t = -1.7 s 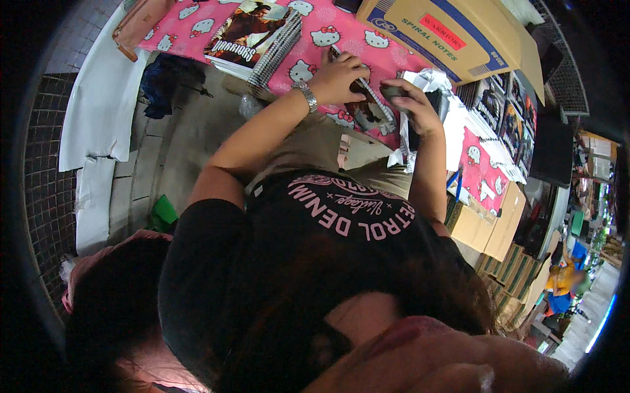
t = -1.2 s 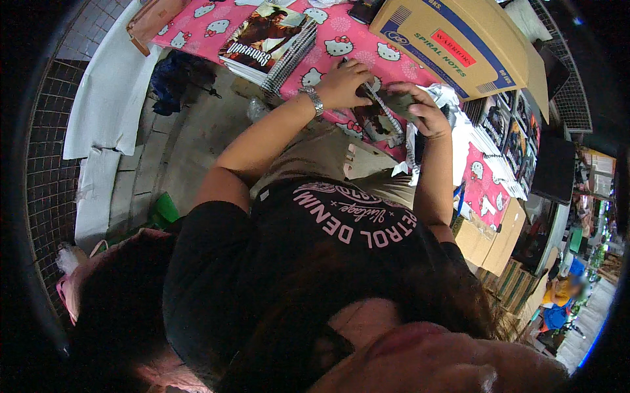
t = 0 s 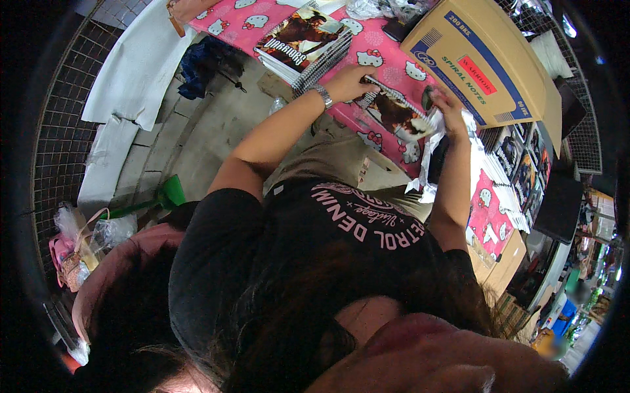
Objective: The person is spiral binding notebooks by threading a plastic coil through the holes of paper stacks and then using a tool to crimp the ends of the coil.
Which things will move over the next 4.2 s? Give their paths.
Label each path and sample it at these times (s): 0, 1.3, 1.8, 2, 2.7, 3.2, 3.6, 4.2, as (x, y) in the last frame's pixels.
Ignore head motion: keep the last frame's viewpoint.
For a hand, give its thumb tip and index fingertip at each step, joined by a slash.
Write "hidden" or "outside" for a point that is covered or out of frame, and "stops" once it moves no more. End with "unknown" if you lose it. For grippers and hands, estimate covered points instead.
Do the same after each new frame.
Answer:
Warriors spiral notebook: (397, 111) (394, 112) (392, 101) (389, 100) (390, 86) (309, 41) (308, 39) (303, 43)
blue-handled pliers: hidden (465, 166) (372, 118) (372, 115) (407, 141) (468, 167) (424, 104) (327, 72)
left hand: (377, 90)/(372, 80) (367, 95)/(362, 89) (359, 96)/(359, 88) (359, 97)/(360, 89) (376, 61)/(376, 50) (349, 16)/(356, 5) (289, 43)/(292, 27) (293, 61)/(281, 64)
right hand: (435, 96)/(434, 88) (451, 165)/(466, 155) (368, 126)/(380, 100) (368, 126)/(380, 101) (414, 134)/(407, 122) (488, 169)/(478, 149) (438, 101)/(418, 93) (337, 83)/(329, 64)

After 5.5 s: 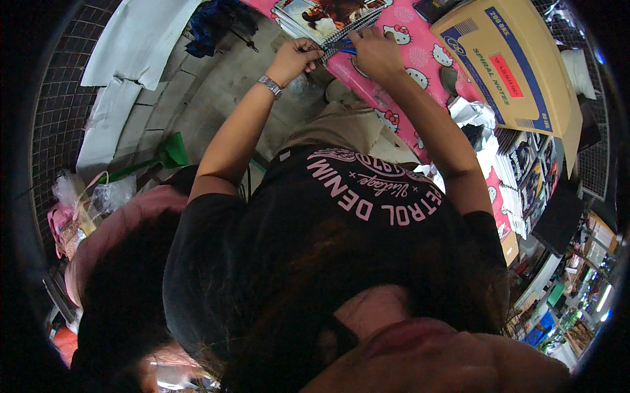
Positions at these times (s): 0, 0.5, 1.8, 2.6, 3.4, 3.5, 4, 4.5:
right hand: (358, 54)/(356, 38) (358, 56)/(357, 38) (349, 60)/(354, 48) (354, 58)/(357, 50) (347, 62)/(352, 57) (351, 64)/(354, 56) (350, 61)/(351, 57) (347, 67)/(348, 61)

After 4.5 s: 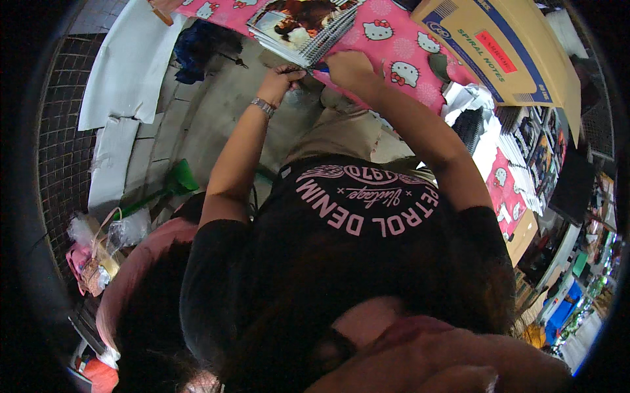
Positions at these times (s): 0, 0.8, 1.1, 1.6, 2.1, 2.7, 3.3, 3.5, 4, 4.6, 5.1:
blue-handled pliers: (320, 68) (325, 70) (319, 70) (321, 71) (389, 84) (383, 75) (387, 78) (387, 78) (387, 78) (363, 74) (324, 65)
left hand: (303, 72)/(301, 71) (302, 73)/(299, 71) (307, 76)/(303, 74) (306, 77)/(306, 76) (403, 10)/(408, 14) outside (267, 27)/(272, 24) (282, 23)/(287, 21) (274, 28)/(279, 25) (324, 40)/(321, 21) (322, 41)/(321, 27)
right hand: (335, 72)/(335, 66) (337, 68)/(338, 62) (333, 74)/(334, 71) (329, 75)/(332, 71) (381, 90)/(390, 76) (375, 79)/(387, 57) outside outside (406, 1)/outside (363, 79)/(365, 62) (313, 70)/(314, 52)

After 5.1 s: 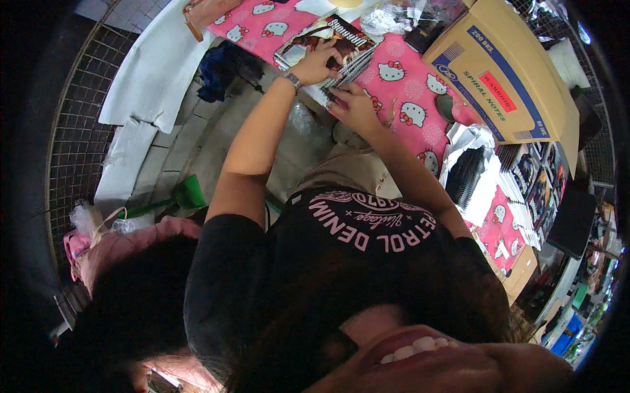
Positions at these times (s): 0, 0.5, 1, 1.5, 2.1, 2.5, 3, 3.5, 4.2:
blue-handled pliers: (340, 101) (336, 98) (346, 97) (346, 98) (350, 100) (348, 111) (340, 114) (350, 107) (347, 108)
right hand: (328, 105)/(331, 88) (328, 105)/(328, 90) (333, 102)/(332, 91) (335, 103)/(333, 94) (338, 103)/(336, 96) (337, 102)/(332, 103) (334, 106)/(333, 101) (335, 109)/(338, 97) (331, 110)/(333, 99)

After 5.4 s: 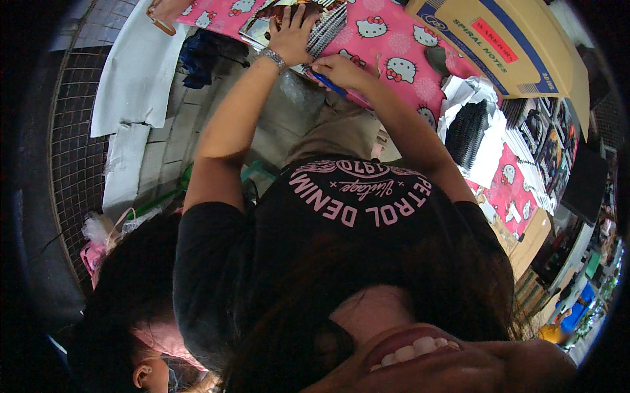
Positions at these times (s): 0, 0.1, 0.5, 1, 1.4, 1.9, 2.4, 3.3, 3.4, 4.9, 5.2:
Warriors spiral notebook: (291, 17) (291, 17) (291, 17) (291, 17) (291, 17) (291, 17) (291, 17) (291, 17) (291, 17) (323, 39) (322, 40)
stack of spiral notebooks: (295, 28) (295, 28) (295, 28) (295, 28) (295, 28) (295, 28) (295, 28) (295, 28) (295, 28) (324, 44) (323, 45)
blue-handled pliers: (326, 82) (320, 70) (315, 71) (315, 72) (319, 71) (314, 74) (315, 74) (384, 67) (406, 72) hidden (402, 79)
left hand: (307, 55)/(316, 14) (307, 55)/(316, 14) (306, 55)/(316, 14) (307, 55)/(318, 14) (308, 54)/(319, 14) (308, 54)/(318, 15) (310, 55)/(318, 15) (243, 3)/(253, 11) (241, 13)/(255, 19) (289, 71)/(319, 94) (248, 27)/(267, 34)
right hand: (311, 74)/(309, 70) (313, 76)/(311, 67) (312, 77)/(310, 74) (311, 79)/(309, 69) (314, 77)/(310, 69) (314, 79)/(311, 71) (313, 80)/(311, 71) (369, 69)/(372, 58) (373, 66)/(378, 54) (388, 8)/(360, 8) (367, 46)/(345, 44)

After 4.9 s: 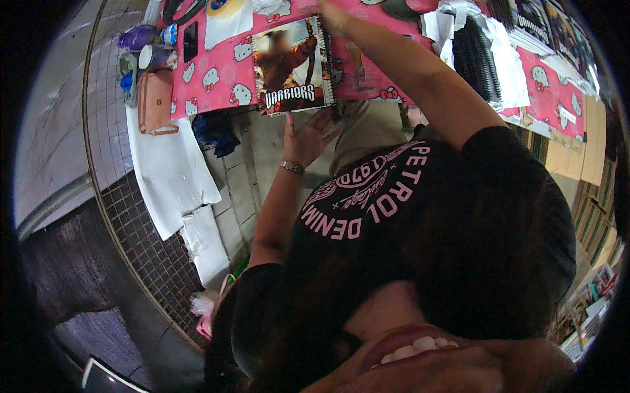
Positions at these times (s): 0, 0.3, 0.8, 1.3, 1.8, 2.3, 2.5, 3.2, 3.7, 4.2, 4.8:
Warriors spiral notebook: (289, 67) (289, 67) (272, 66) (279, 68) stops
blue-handled pliers: hidden (383, 47) (383, 47) (347, 79) (336, 92) (333, 91) (330, 95) (328, 98) (332, 98) (334, 99) (338, 96)
left hand: (284, 111)/(324, 111) (225, 99)/(246, 90) (253, 77)/(252, 75) (316, 111)/(301, 119) (315, 110)/(309, 111) (316, 109)/(314, 113) (315, 109)/(313, 112) (317, 113)/(314, 114) (322, 115)/(321, 115) stops
right hand: outside/(299, 12) (328, 46)/(312, 54) (337, 63)/(349, 33) (355, 86)/(342, 66) (345, 88)/(323, 79) (345, 84)/(331, 74) (337, 83)/(332, 76) (343, 95)/(339, 82) (348, 95)/(342, 84) (347, 92)/(345, 85) (348, 98)/(344, 83)

